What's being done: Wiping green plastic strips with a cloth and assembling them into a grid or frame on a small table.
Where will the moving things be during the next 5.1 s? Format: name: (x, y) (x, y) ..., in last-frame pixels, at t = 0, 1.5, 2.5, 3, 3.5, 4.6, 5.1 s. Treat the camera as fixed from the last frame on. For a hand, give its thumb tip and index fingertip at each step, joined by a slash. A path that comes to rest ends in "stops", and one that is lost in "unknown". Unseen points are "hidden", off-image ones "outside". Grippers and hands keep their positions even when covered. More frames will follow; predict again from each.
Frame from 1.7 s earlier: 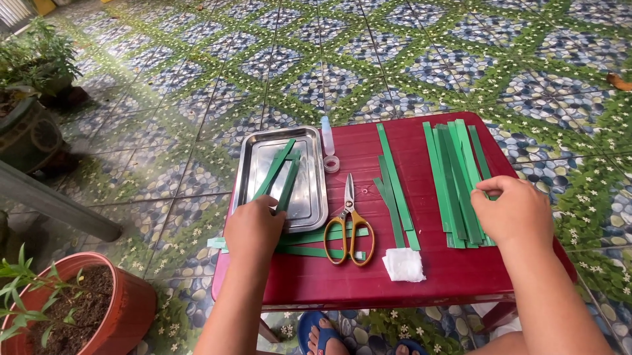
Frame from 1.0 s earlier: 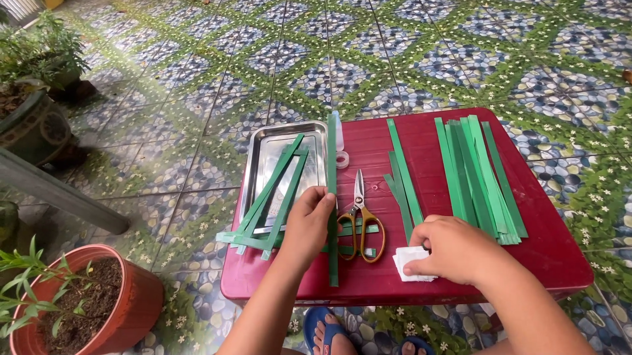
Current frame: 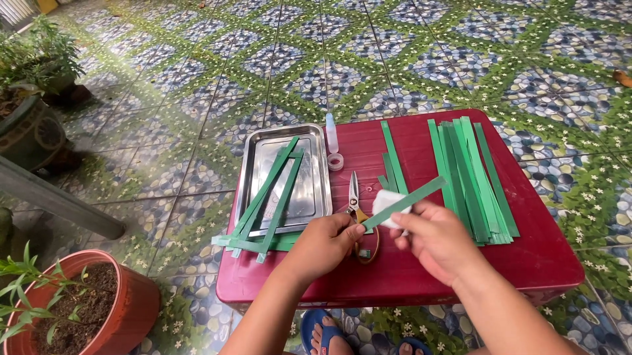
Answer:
white folded cloth: (391, 208) (387, 211) (446, 185) (396, 212) (382, 230) (398, 216) (446, 189)
dark green plastic strip: (380, 217) (405, 207) (398, 203) (385, 202) (310, 188) (416, 209) (393, 191)
left hand: (360, 228)/(355, 244) (369, 229)/(368, 242) (360, 228)/(362, 249) (360, 226)/(363, 246) (331, 196)/(330, 193) (365, 215)/(363, 223) (341, 203)/(342, 210)
right hand: (392, 218)/(395, 215) (376, 217)/(383, 221) (436, 179)/(442, 186) (379, 213)/(385, 215) (372, 237)/(371, 228) (379, 209)/(388, 217) (438, 179)/(450, 190)

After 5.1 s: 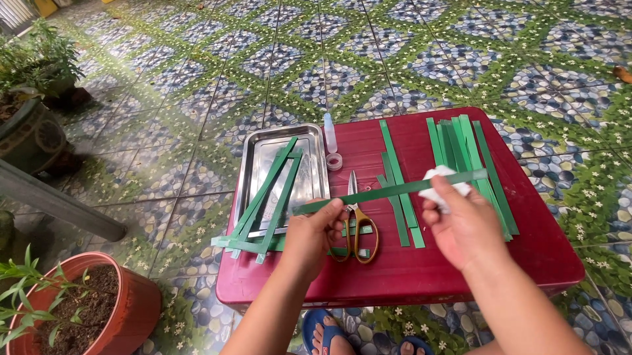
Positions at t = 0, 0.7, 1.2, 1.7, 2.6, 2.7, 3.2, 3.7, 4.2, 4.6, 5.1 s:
white folded cloth: (443, 187) (449, 183) (422, 193) (453, 182) (414, 208) (399, 220) (389, 252) stops
dark green plastic strip: (391, 190) (384, 188) (406, 204) (387, 191) (349, 192) (340, 185) (382, 201) (415, 208) (417, 205) (422, 206) (390, 198)
left hand: (339, 203)/(340, 210) (332, 195)/(338, 205) (348, 209)/(353, 203) (330, 199)/(335, 192) (293, 188)/(298, 182) (284, 187)/(287, 180) (321, 195)/(325, 187) (345, 204)/(344, 199) (343, 201)/(336, 195) (341, 208)/(334, 202) (314, 200)/(310, 194)
right hand: (435, 178)/(448, 188) (441, 176)/(450, 173) (409, 194)/(420, 201) (442, 173)/(454, 183) (408, 195)/(409, 205) (394, 218)/(393, 217) (371, 223)/(371, 215) (391, 206)/(386, 202) (396, 204)/(391, 198) (395, 206)/(392, 200) (405, 199)/(403, 193)

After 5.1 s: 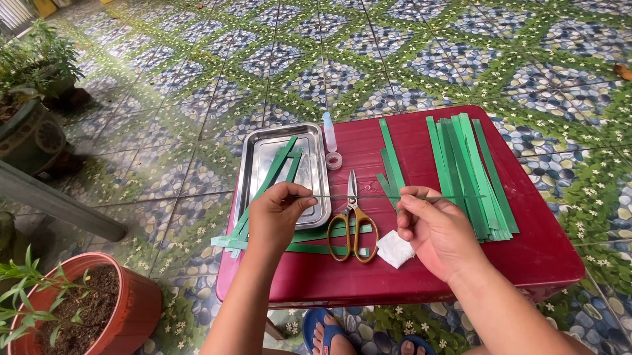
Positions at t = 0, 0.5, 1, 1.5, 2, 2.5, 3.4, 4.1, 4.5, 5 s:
dark green plastic strip: (389, 197) (380, 191) (389, 193) (451, 226) (454, 229) (447, 230) (412, 219) (379, 207) (371, 197) (372, 198)
left hand: (314, 199)/(309, 193) (310, 199)/(306, 193) (327, 205)/(327, 199) (345, 224)/(368, 208) (352, 217)/(362, 211) (348, 218)/(357, 210) (362, 217)/(361, 217) (337, 208)/(337, 206) (316, 203)/(311, 198) (315, 203)/(309, 199)
right hand: (404, 198)/(402, 192) (415, 193)/(420, 178) (418, 205)/(433, 171) (384, 223)/(387, 220) (384, 222)/(384, 217) (379, 223)/(378, 211) (383, 218)/(389, 216) (401, 208)/(406, 206) (419, 204)/(420, 195) (432, 202)/(430, 194)

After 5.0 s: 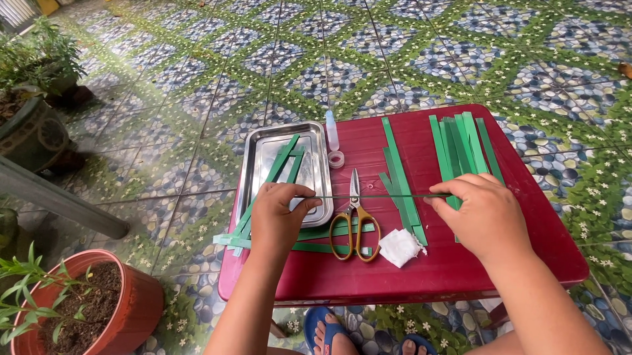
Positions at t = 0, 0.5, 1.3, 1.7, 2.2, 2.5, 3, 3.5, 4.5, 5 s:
white folded cloth: (400, 248) (400, 248) (400, 248) (400, 248) (400, 248) (400, 248) (400, 248) (400, 248) (397, 222) (400, 220)
dark green plastic strip: (375, 196) (376, 199) (414, 211) (439, 193) (462, 177) (445, 179) (447, 179) (441, 176) stops
bright green plastic strip: (267, 183) (267, 183) (267, 183) (267, 183) (267, 183) (266, 187) (273, 194) (288, 175) (359, 183) (400, 195)
left hand: (318, 202)/(312, 197) (318, 200)/(314, 196) (328, 199)/(323, 194) (290, 209)/(279, 192) (285, 211)/(284, 200) (286, 204)/(279, 194) (255, 220)/(267, 194) (276, 194)/(277, 176) (351, 212)/(359, 213) (366, 225)/(372, 230)
right hand: (435, 201)/(433, 193) (420, 207)/(419, 198) (405, 215)/(405, 211) (493, 184)/(489, 165) (470, 209)/(485, 186) (464, 201)/(483, 185) (461, 196)/(474, 184) (420, 213)/(418, 205) (390, 215)/(389, 204) (387, 217)/(387, 210)

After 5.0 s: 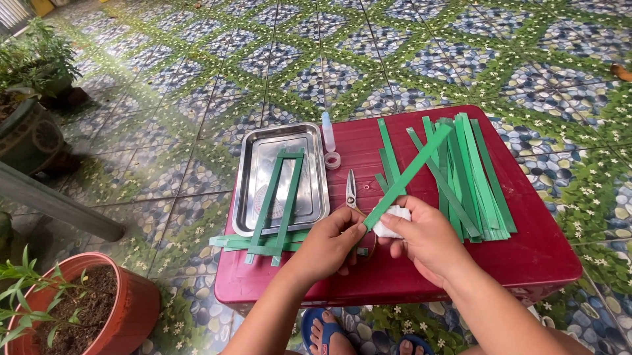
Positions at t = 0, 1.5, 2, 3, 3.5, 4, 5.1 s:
white folded cloth: (392, 221) (416, 211) (467, 188) (478, 183) (447, 197) (396, 235) (408, 242)
bright green plastic strip: (391, 196) (396, 209) (407, 205) (414, 200) (397, 236) (374, 280) (366, 264)
left hand: (361, 226)/(368, 231) (330, 229)/(334, 241) (336, 244)/(345, 250) (319, 245)/(346, 237) (343, 295)/(356, 292) (385, 282)/(392, 285) (380, 261)/(387, 265)
right hand: (382, 218)/(382, 211) (400, 199)/(401, 192) (452, 173)/(463, 167) (462, 164)/(470, 159) (430, 187)/(431, 182) (372, 226)/(367, 226) (394, 207)/(389, 189)

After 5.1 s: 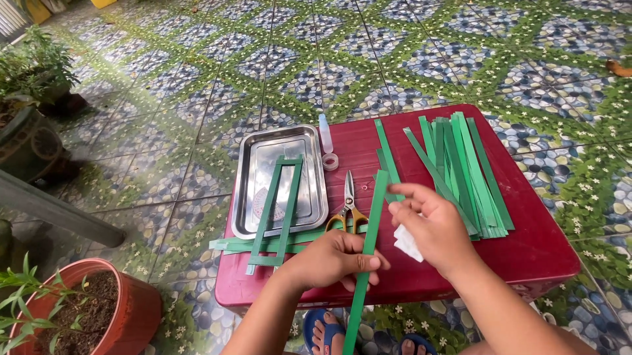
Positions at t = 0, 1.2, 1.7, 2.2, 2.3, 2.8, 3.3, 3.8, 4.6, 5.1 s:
white folded cloth: (408, 242) (412, 232) (411, 233) (398, 282) (401, 283) (406, 288) (404, 278) (407, 277) (413, 249) (412, 252)
bright green plastic strip: (365, 264) (370, 279) (370, 280) (322, 215) (317, 213) (316, 210) (315, 204) (318, 206) (385, 179) (385, 179)
left hand: (380, 261)/(387, 265) (385, 279)/(388, 286) (386, 279)/(389, 286) (318, 194)/(326, 194) (311, 192)/(320, 191) (310, 193)/(320, 191) (318, 194)/(325, 190) (317, 193)/(325, 190) (335, 202)/(334, 196) (335, 202)/(336, 198)
right hand: (393, 208)/(388, 189) (399, 196)/(396, 200) (400, 196)/(401, 211) (361, 264)/(362, 268) (363, 270)/(362, 268) (367, 282)/(362, 274) (369, 267)/(364, 257) (372, 264)/(369, 260) (397, 226)/(402, 210) (392, 234)/(403, 205)

